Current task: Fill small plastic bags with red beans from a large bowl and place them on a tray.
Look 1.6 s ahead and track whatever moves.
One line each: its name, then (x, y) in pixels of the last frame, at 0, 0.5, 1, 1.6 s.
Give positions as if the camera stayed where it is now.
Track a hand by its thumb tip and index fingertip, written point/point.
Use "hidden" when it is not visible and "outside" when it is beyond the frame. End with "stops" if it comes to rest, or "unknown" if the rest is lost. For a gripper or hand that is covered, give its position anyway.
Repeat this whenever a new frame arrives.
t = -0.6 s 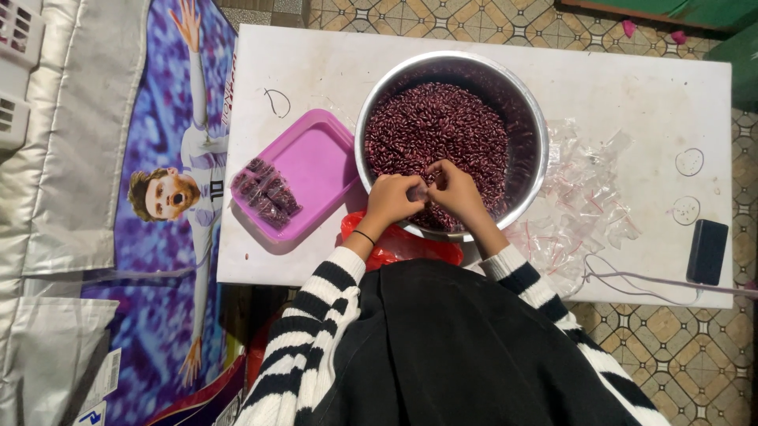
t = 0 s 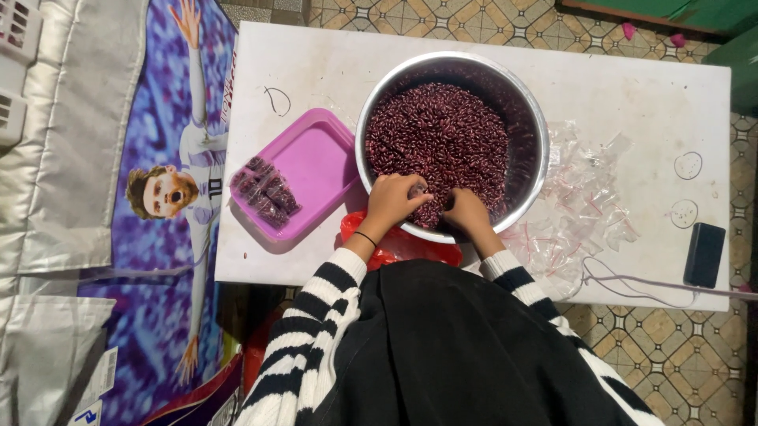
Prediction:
right hand: (444, 214)/(448, 201) (439, 198)/(433, 191) (436, 183)/(427, 184) (439, 191)/(426, 186)

